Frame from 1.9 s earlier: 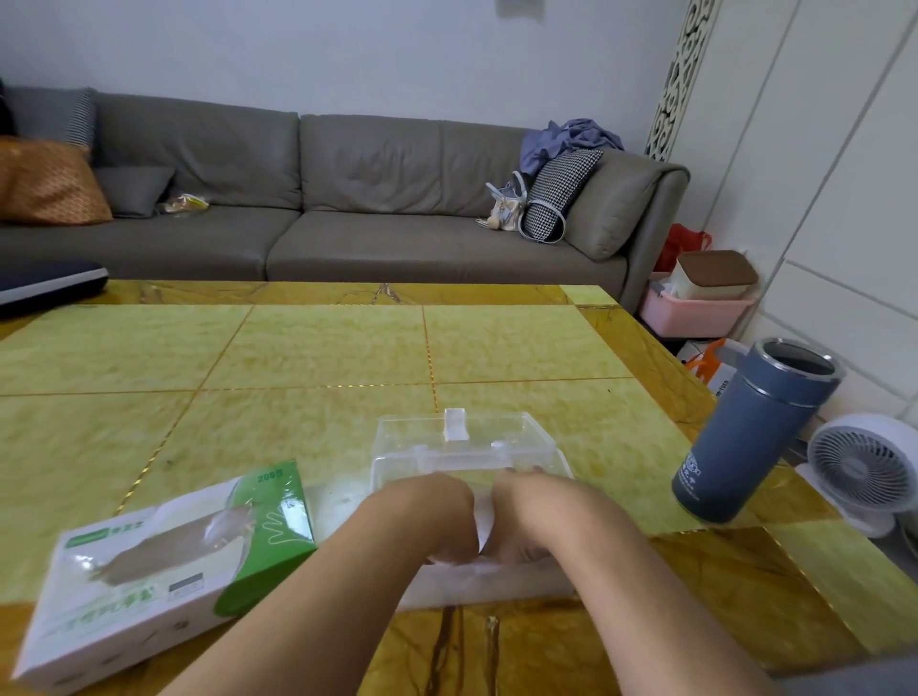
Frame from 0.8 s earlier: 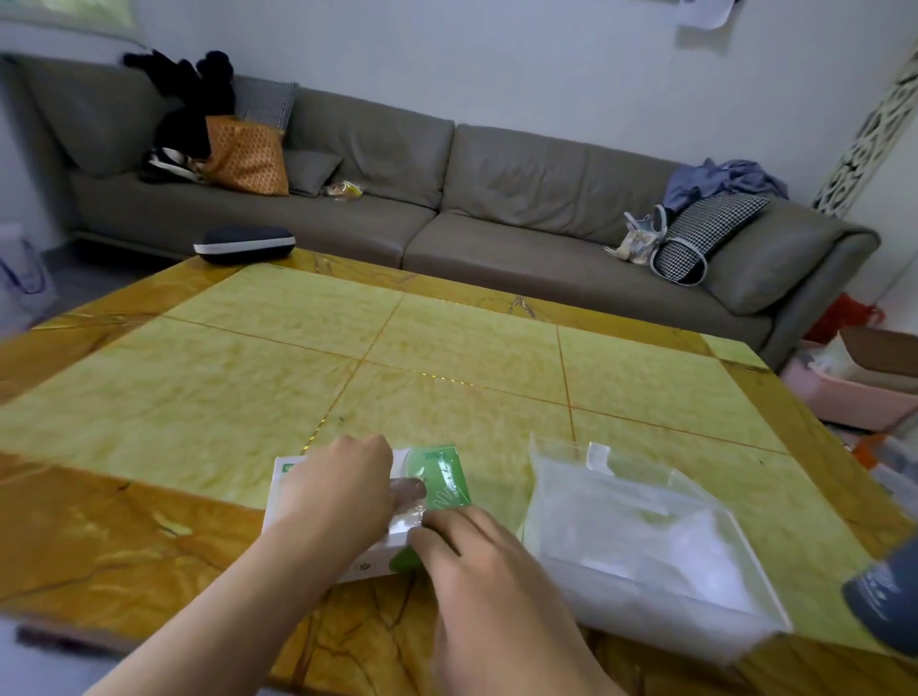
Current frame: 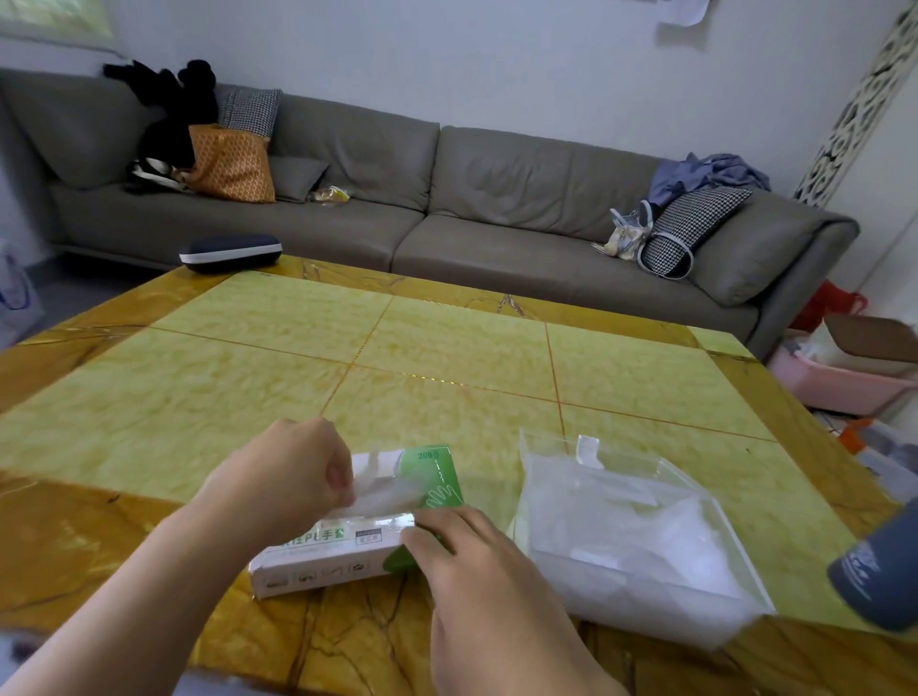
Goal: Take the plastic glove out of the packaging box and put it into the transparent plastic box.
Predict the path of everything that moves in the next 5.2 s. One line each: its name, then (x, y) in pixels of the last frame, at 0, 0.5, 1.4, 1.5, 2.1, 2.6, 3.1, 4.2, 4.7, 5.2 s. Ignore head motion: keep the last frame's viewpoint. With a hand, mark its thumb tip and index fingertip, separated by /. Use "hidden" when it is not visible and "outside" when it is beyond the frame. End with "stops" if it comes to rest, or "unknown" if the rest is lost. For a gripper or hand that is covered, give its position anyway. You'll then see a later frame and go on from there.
clear plastic glove: (370, 491) (398, 466) (380, 452) (376, 447) (344, 360) (491, 415) (533, 462) (551, 471) (595, 411) (627, 446)
left hand: (352, 490)/(345, 491) (404, 461)/(389, 462) (379, 407)/(369, 430) (380, 402)/(378, 425) (271, 304)/(300, 322) (446, 399)/(458, 400) (523, 466)/(503, 441) (508, 451)/(496, 502) (550, 474)/(555, 474) (582, 477)/(582, 472)
right hand: (438, 594)/(395, 518) (434, 596)/(400, 510) (433, 592)/(401, 513) (436, 592)/(402, 517) (443, 580)/(403, 513) (540, 398)/(500, 401) (556, 458)/(549, 434) (618, 417)/(575, 436) (680, 432)/(665, 427) (695, 456)/(687, 455)

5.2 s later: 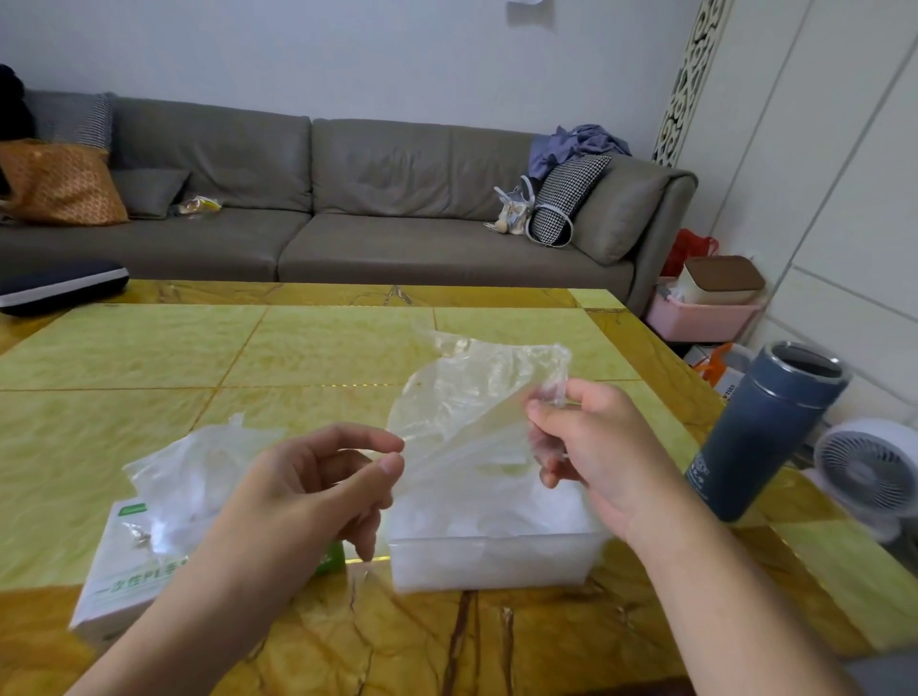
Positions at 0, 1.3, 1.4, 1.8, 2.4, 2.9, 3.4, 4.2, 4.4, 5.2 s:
green and white glove box: (204, 563) (204, 563) (204, 563) (204, 563) (204, 563) (204, 563) (204, 563) (204, 563) (203, 538) (226, 584)
clear plastic glove: (473, 416) (495, 514) (494, 513) (490, 508) (493, 511) (494, 523) (483, 504) hidden hidden hidden
clear plastic glove: (194, 481) (194, 481) (194, 481) (194, 481) (194, 481) (194, 481) (194, 481) (215, 466) (209, 464) (252, 489)
left hand: (396, 459)/(403, 454) (491, 518)/(489, 522) (498, 523)/(498, 516) (470, 537)/(451, 528) (490, 511)/(488, 482) (460, 536)/(443, 477) (407, 496)/(461, 453) (183, 414)/(189, 408) (199, 414)/(196, 408) (243, 511)/(209, 534)
right hand: (533, 412)/(525, 412) (526, 499)/(523, 510) (526, 499)/(528, 510) (506, 536)/(518, 525) (507, 537)/(513, 511) (510, 539)/(515, 459) (524, 478)/(497, 475) (486, 434)/(467, 442) (456, 440)/(435, 419) (266, 523)/(260, 536)

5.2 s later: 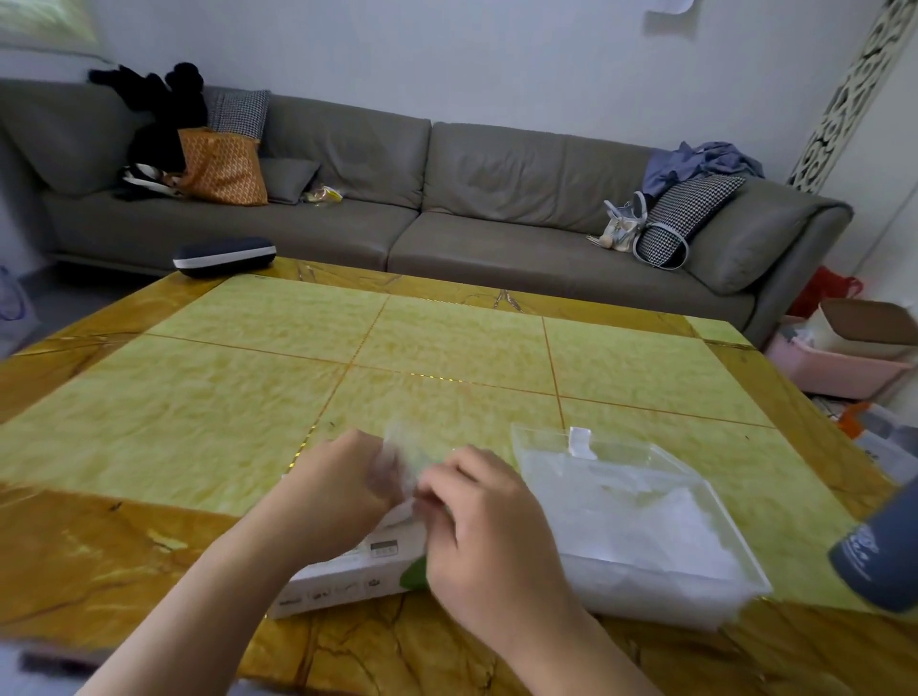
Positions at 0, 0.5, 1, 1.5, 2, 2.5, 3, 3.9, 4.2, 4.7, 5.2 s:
green and white glove box: (366, 548) (388, 537) (388, 542) (398, 548) (394, 558) (395, 561) (372, 545) (381, 564) stops
clear plastic glove: (402, 466) (423, 475) (403, 484) (427, 468) (437, 466) (454, 466) (541, 393) (555, 467) (550, 451) (624, 397) (656, 494)
left hand: (395, 485)/(370, 500) (399, 477)/(380, 497) (410, 540)/(405, 447) (428, 492)/(413, 465) (418, 493)/(390, 510) (407, 503)/(388, 499) (369, 499)/(377, 459) (520, 442)/(522, 457) (518, 393)/(505, 406) (671, 518)/(710, 500) (656, 476)/(685, 483)
right hand: (428, 502)/(423, 513) (456, 468)/(462, 489) (427, 497)/(449, 526) (457, 465)/(468, 485) (477, 466)/(482, 483) (512, 426)/(514, 464) (634, 378)/(615, 399) (617, 402)/(639, 414) (648, 416)/(672, 403) (758, 398)/(691, 416) (706, 476)/(692, 494)

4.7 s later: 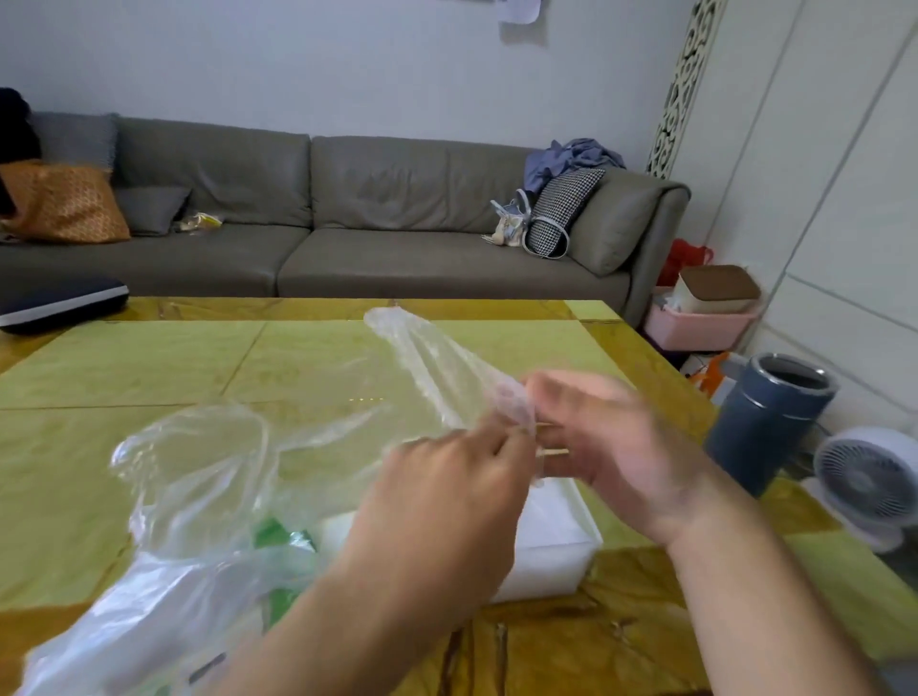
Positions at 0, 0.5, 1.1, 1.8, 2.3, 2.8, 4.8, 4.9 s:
green and white glove box: (186, 639) (186, 639) (186, 639) (186, 639) (186, 639) (186, 639) (211, 639) (178, 624)
clear plastic glove: (438, 395) (510, 478) (512, 506) (493, 527) (499, 527) (498, 526) hidden hidden
clear plastic glove: (151, 617) (151, 617) (151, 617) (151, 617) (151, 617) (151, 617) (284, 441) (324, 447)
left hand: (482, 503)/(515, 479) (492, 462)/(522, 463) (534, 549)/(498, 497) (486, 544)/(477, 540) (489, 528)/(485, 515) (468, 539)/(465, 542) (342, 577)/(333, 533) (313, 544)/(330, 515)
right hand: (520, 379)/(493, 403) (544, 452)/(533, 471) (563, 474)/(563, 476) (526, 497)/(512, 507) (498, 555)/(490, 521) (507, 552)/(526, 499) (340, 417)/(309, 434) (379, 408)/(352, 415)

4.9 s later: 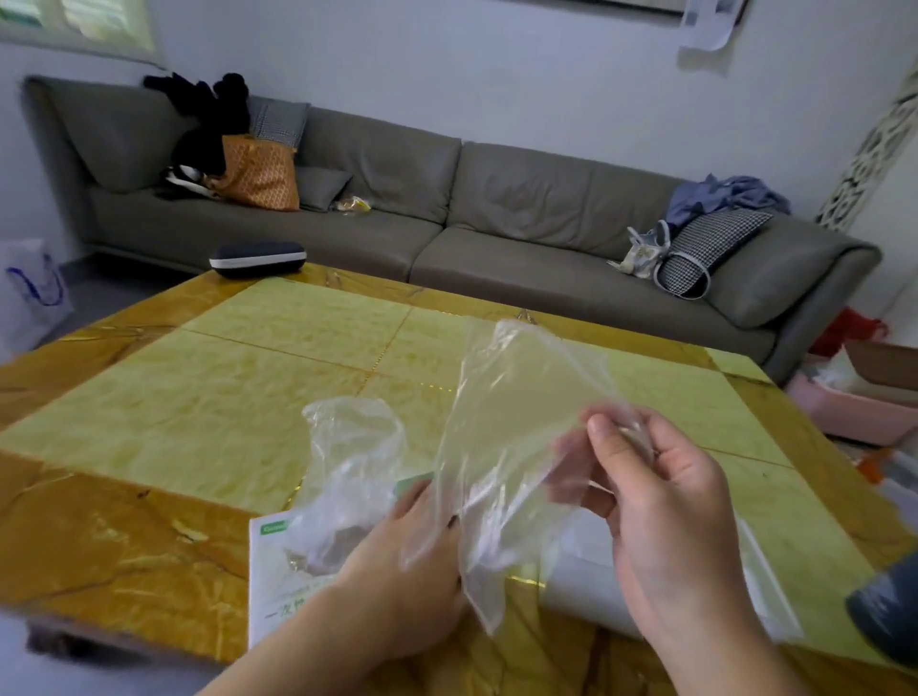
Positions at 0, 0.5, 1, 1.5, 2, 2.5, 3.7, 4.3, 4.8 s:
green and white glove box: (351, 563) (337, 526) stops
clear plastic glove: (516, 445) (546, 480) (535, 486) (622, 577) (693, 513) (684, 540) (643, 561) (638, 567) (642, 571)
left hand: (494, 533)/(501, 509) (495, 404)/(533, 449) (466, 451)/(488, 447) (586, 486)/(592, 489) (723, 449)/(737, 453) (675, 572)/(660, 523) (644, 592)/(631, 542) (612, 560)/(607, 548) (618, 552)/(599, 511)
right hand: (598, 425)/(580, 425) (633, 447)/(618, 441) (649, 516)/(646, 505) (678, 488)/(684, 489) (723, 483)/(729, 495) (741, 518)/(749, 533) (652, 586)/(663, 563) (659, 601)/(662, 521) (658, 592)/(658, 531)

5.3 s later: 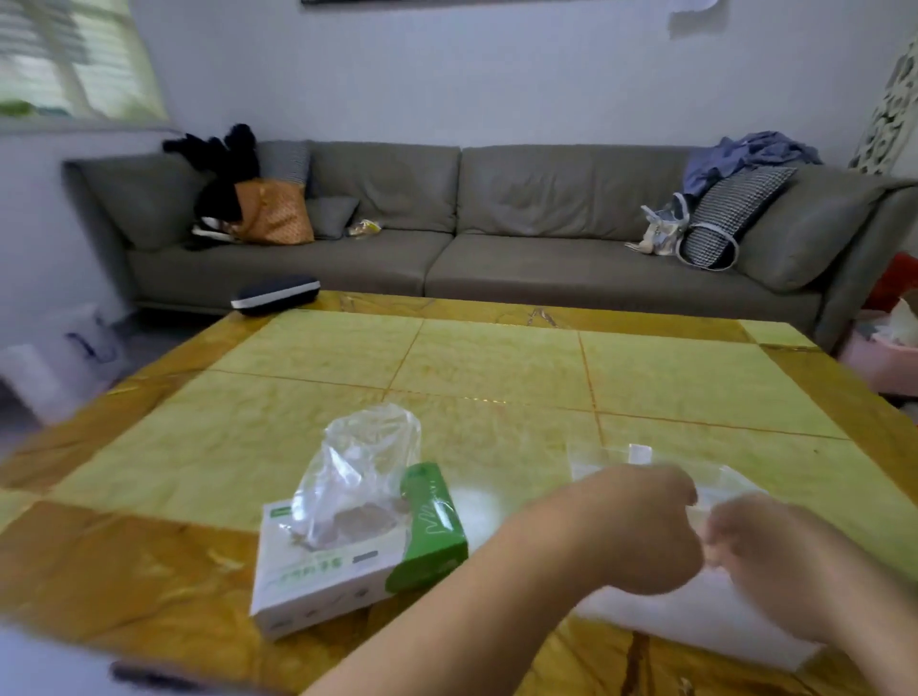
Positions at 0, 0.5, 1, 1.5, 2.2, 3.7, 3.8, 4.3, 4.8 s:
clear plastic glove: (359, 466) (363, 468) (409, 344) (603, 455) (601, 569) (678, 410) (658, 447) (692, 526) (688, 562)
left hand: (653, 525)/(681, 494) (361, 414)/(333, 435) (421, 367)/(396, 310) (581, 567)/(605, 587) (575, 470)/(571, 471) (605, 408)/(615, 406) (606, 469)/(621, 463) (694, 464)/(745, 486) (674, 575)/(676, 531)
right hand: (731, 562)/(712, 570) (679, 500)/(656, 476) (607, 456)/(618, 447) (661, 441)/(646, 458) (620, 469)/(602, 477) (797, 428)/(778, 418) (789, 463)/(756, 461) (808, 552)/(730, 560) (788, 587)/(779, 609)

